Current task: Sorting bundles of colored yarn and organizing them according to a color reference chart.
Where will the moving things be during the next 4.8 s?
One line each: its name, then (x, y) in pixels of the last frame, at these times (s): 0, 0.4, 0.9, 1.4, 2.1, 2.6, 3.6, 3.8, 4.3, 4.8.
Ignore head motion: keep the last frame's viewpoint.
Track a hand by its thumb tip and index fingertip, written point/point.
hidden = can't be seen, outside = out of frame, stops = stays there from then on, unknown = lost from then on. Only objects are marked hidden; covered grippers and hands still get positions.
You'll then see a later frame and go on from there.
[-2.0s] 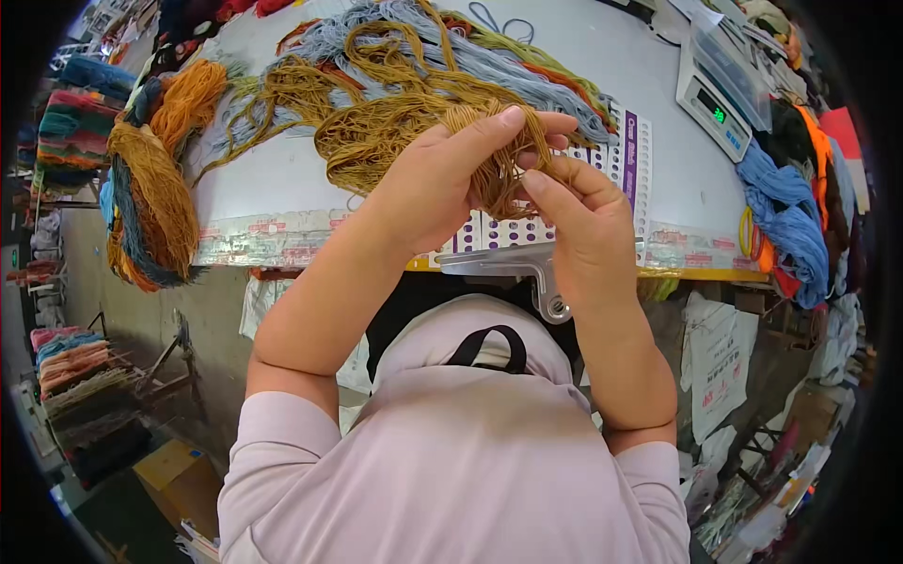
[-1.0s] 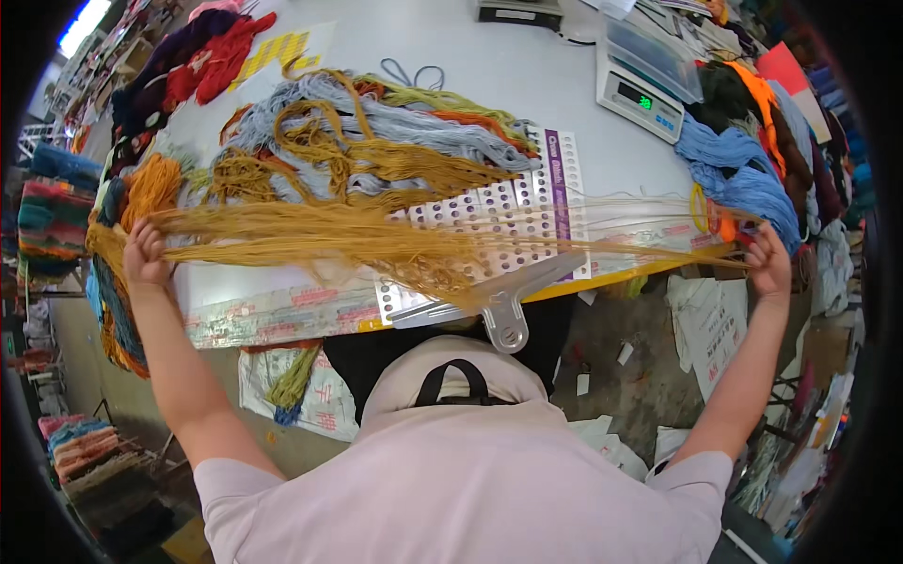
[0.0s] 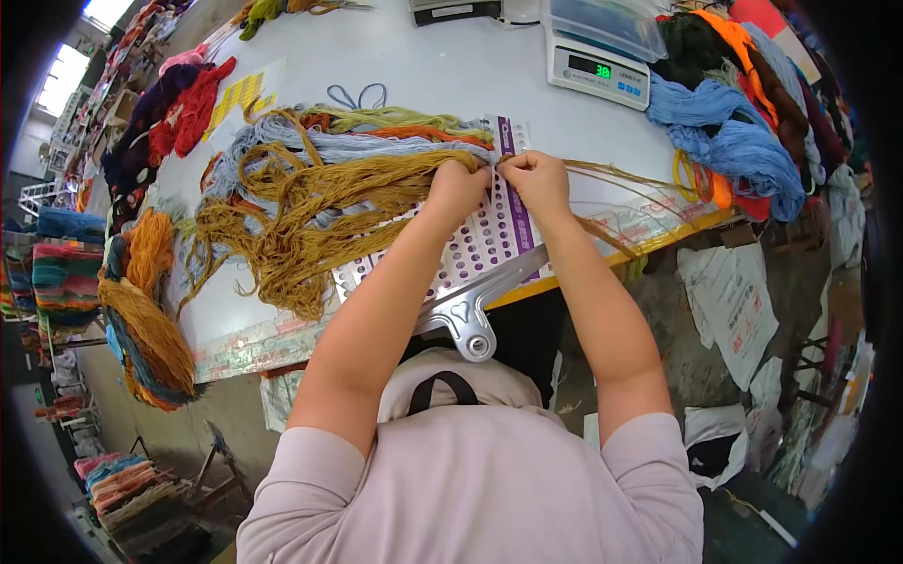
mustard brown yarn bundle: (325, 211) (320, 218) (318, 202) (331, 213) (306, 229) (313, 229) (311, 220) (312, 216) (316, 199) (318, 226)
thin bunch of mustard brown strands: (593, 172) (587, 174) (588, 169) (473, 164) (406, 160) (392, 151) (392, 151) (392, 151) hidden hidden
left hand: (488, 171)/(484, 183) (470, 159)/(464, 164) (473, 155)/(478, 141) (293, 155)/(284, 164) (425, 203)/(426, 204) (441, 189)/(429, 196) (410, 190)/(404, 188) (422, 185)/(411, 184) (346, 212)/(345, 195) (315, 160)/(328, 157)
right hand: (503, 168)/(504, 169) (507, 180)/(502, 169) (514, 170)/(517, 166) (512, 173)/(512, 159) (459, 186)/(457, 184) (448, 199)/(457, 180) (455, 193)/(456, 179) (455, 193)/(458, 180) (444, 197)/(458, 182) (440, 195)/(453, 176)

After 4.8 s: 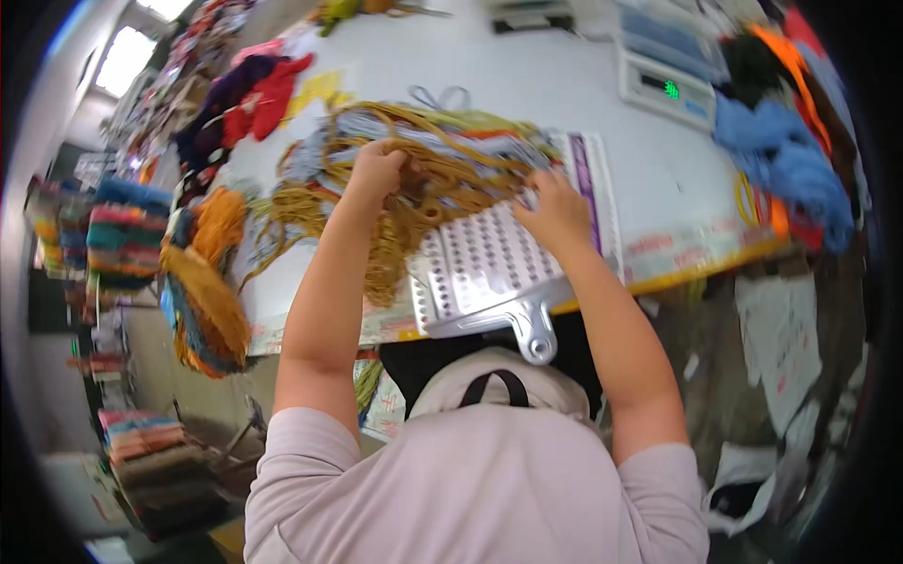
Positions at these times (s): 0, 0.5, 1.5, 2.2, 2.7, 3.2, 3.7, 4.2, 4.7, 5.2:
mustard brown yarn bundle: (402, 219) (331, 242) (256, 335) (220, 465) (329, 423) (354, 395) stops
left hand: (404, 157)/(416, 156) (241, 333)/(283, 329) (204, 388)/(212, 361) (166, 513)/(165, 506) (305, 394)/(313, 395) (354, 354)/(349, 349) (233, 262)/(228, 257) (279, 193)/(284, 187) (296, 185)/(299, 179) (296, 186)/(299, 178)
right hand: (520, 204)/(534, 187) (284, 273)/(247, 231) (211, 326)/(213, 318) (303, 311)/(289, 300) (327, 294)/(311, 284) (342, 305)/(316, 290) (298, 298)/(284, 274) (288, 266)/(283, 264) (212, 202)/(214, 199) (226, 200)/(233, 201)

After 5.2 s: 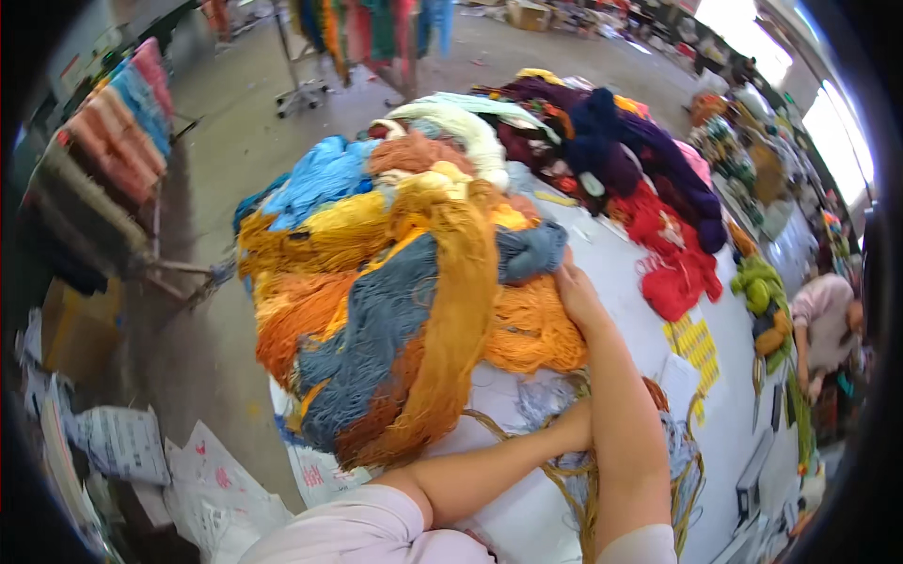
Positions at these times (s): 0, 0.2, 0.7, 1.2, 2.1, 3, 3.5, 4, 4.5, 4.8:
golden yellow yarn bundle: (460, 289) (460, 289) (460, 289) (460, 289) (498, 292) outside outside outside outside outside
left hand: (621, 428)/(624, 408) (624, 426)/(625, 405) (621, 429)/(621, 404) (618, 431)/(618, 408) (620, 413)/(630, 401) (614, 409)/(620, 412) outside outside outside outside
right hand: (557, 262)/(548, 260) (552, 261)/(543, 253) (557, 256)/(549, 252) (598, 246)/(610, 222) (530, 202)/(525, 199) unknown

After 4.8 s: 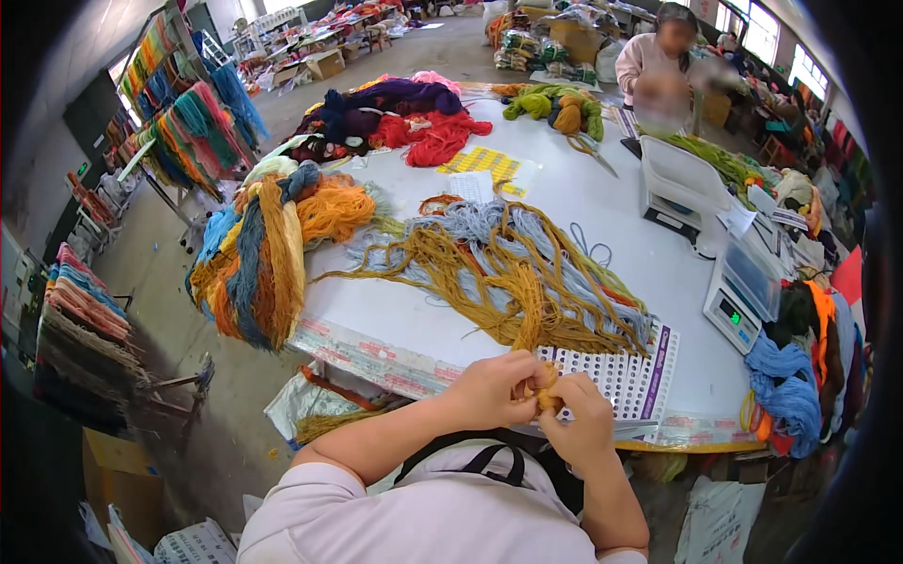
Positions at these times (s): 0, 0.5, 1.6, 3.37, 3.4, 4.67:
golden yellow yarn bundle: (543, 378) (552, 385) (378, 421) (446, 369) (433, 368) (426, 377)
left hand: (533, 399)/(538, 385) (546, 396)/(547, 385) (340, 403)/(333, 335) (461, 325)/(474, 333) (443, 319)/(457, 326) (458, 346)/(466, 346)
right hand: (554, 406)/(557, 397) (561, 400)/(572, 392) (454, 426)/(450, 409) (544, 377)/(542, 362) (544, 376)/(542, 361) (468, 237)/(460, 225)

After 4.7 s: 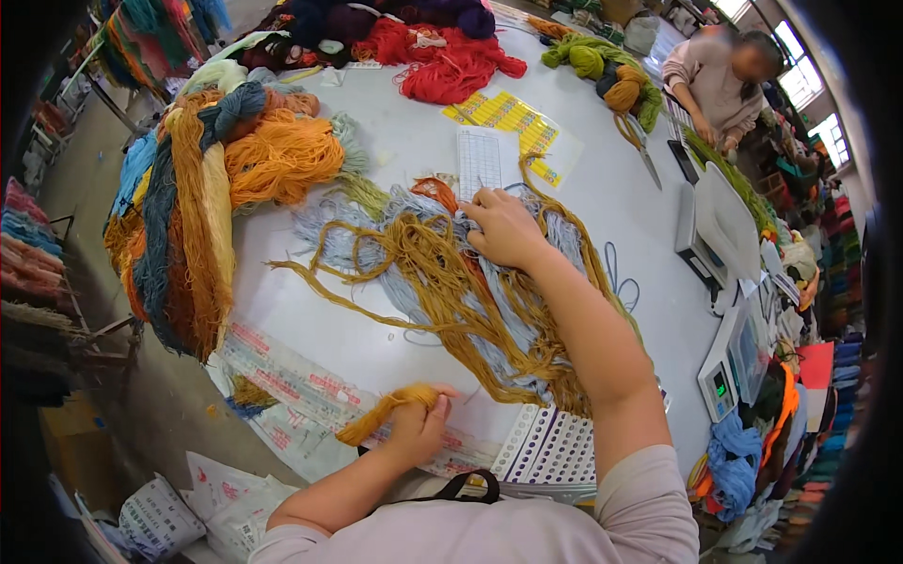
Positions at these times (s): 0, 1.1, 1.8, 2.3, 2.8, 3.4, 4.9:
golden yellow yarn bundle: (392, 406) (406, 462) (438, 502) (450, 505) stops
left hand: (443, 397)/(452, 395) (424, 464)/(458, 446) (461, 516)/(483, 483) (468, 516)/(495, 485) (456, 504)/(490, 480) (460, 507)/(500, 481) (466, 524)/(490, 488)
right hand: (474, 233)/(464, 210) (459, 469)/(451, 471) (482, 516)/(469, 516) unknown

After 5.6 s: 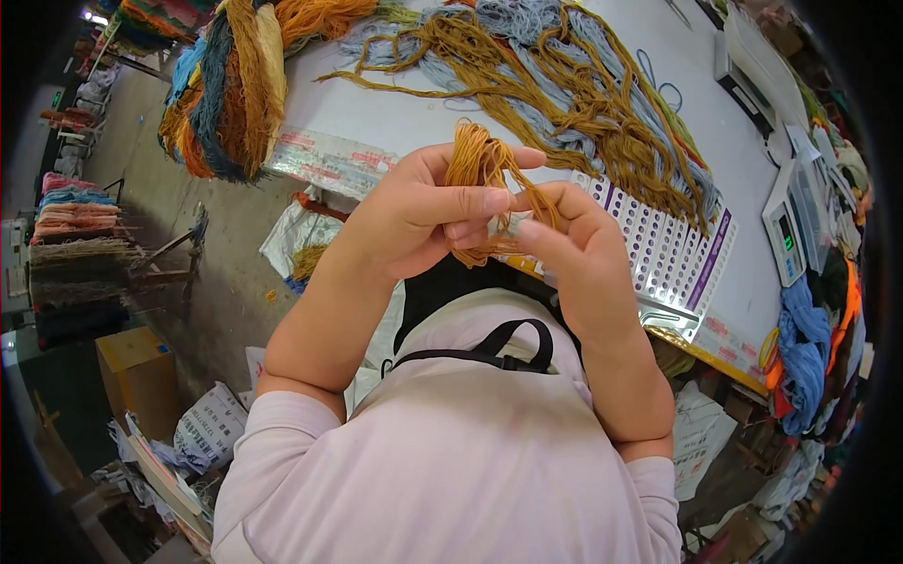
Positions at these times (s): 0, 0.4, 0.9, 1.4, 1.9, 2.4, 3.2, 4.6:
golden yellow yarn bundle: (481, 176) (480, 176) (442, 241) (463, 206) (431, 199) (220, 221) (601, 157) (436, 142)
thin bunch of golden yellow strands: hidden hidden (589, 221) (681, 206) (748, 243) (697, 380) (733, 306) (732, 273)
left hand: (504, 197)/(531, 162) (505, 186)/(529, 153) (383, 193)/(386, 211) (305, 119)/(308, 140) (254, 145)/(263, 149) (135, 157)/(137, 149) (659, 177)/(656, 204) (541, 174)/(545, 169)
right hand: (520, 219)/(515, 204) (504, 237)/(499, 226) (645, 245)/(633, 231) (757, 241)/(746, 250) (828, 288)/(821, 294) unknown

